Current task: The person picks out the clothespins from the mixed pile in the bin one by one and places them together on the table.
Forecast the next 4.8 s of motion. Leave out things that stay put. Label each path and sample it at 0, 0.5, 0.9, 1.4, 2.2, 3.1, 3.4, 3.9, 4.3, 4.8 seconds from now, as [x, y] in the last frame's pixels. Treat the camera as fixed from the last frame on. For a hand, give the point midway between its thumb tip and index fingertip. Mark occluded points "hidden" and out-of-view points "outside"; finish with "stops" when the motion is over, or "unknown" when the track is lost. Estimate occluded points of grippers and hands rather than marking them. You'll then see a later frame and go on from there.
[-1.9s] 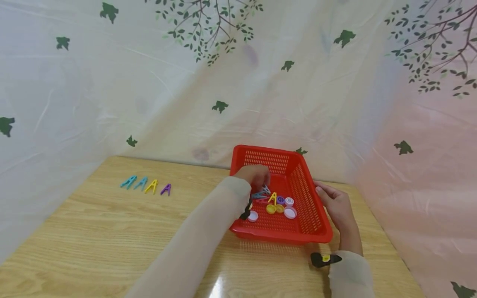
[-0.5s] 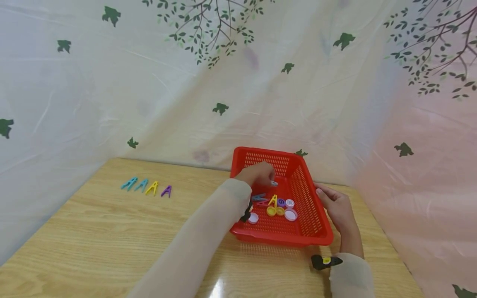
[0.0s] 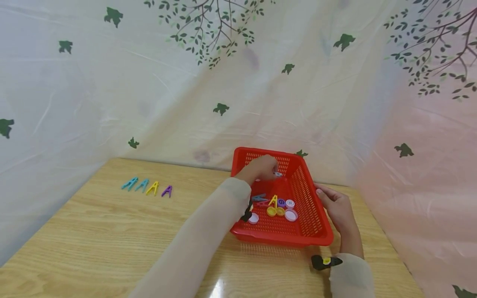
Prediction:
gray clothespin: [277, 175] [279, 170] [282, 159] [272, 147] [248, 142] [215, 156] [203, 160] [181, 170] [164, 176] [147, 182]
left hand: [278, 178] [280, 173] [281, 164] [271, 151] [246, 145] [212, 158] [199, 163] [177, 172] [160, 178] [142, 185]

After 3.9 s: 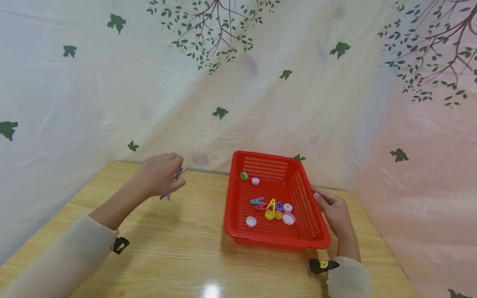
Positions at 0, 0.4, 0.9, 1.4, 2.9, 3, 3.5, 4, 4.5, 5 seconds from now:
gray clothespin: [180, 172] [163, 178] [146, 184] [131, 194] [112, 204] [112, 204] [115, 202] [116, 201] [113, 204] [113, 204]
left hand: [176, 174] [159, 180] [142, 187] [129, 197] [112, 209] [112, 209] [115, 207] [116, 205] [124, 193] [143, 181]

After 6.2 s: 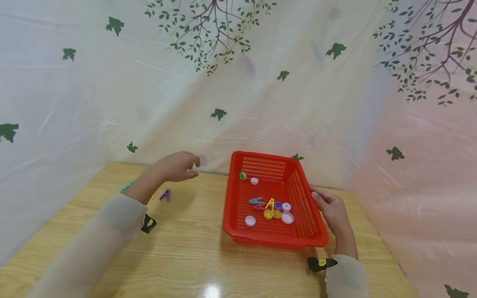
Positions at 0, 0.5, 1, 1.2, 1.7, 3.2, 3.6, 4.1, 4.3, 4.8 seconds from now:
left hand: [199, 171] [224, 174] [244, 182] [251, 185] [259, 193] [261, 203] stops

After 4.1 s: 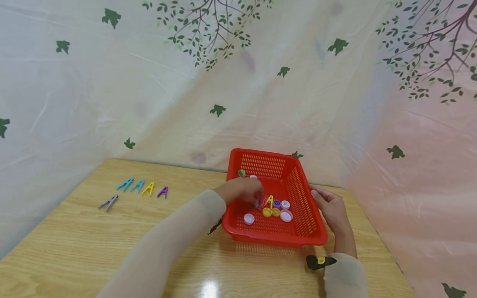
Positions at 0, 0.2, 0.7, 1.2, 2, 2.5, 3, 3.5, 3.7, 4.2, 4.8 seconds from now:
light blue clothespin: [256, 204] [257, 204] [256, 204] [256, 206] [260, 204] [263, 199] [264, 193] [264, 189] [263, 188] [258, 184] [248, 180]
left hand: [260, 202] [261, 202] [258, 203] [256, 207] [261, 206] [264, 203] [266, 196] [266, 192] [265, 191] [259, 187] [248, 182]

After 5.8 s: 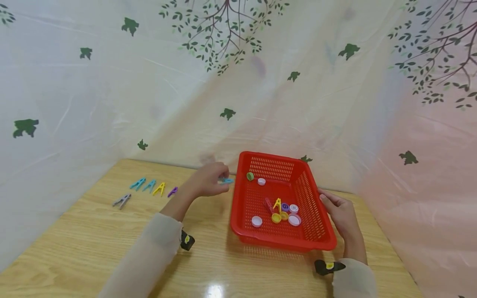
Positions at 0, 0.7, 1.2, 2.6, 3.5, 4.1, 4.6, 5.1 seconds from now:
light blue clothespin: [226, 180] [200, 182] [189, 183] [158, 186] [145, 191] [142, 195] stops
left hand: [227, 183] [201, 186] [190, 186] [162, 189] [146, 195] [144, 200] stops

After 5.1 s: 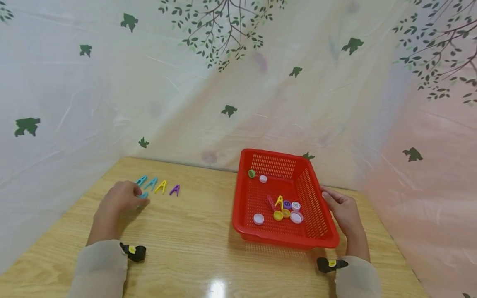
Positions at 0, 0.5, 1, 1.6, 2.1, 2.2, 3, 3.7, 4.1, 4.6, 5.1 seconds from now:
left hand: [146, 201] [146, 201] [145, 202] [150, 193] [159, 186] [164, 184] [191, 180] [225, 176] [243, 179] [260, 188] [269, 200]

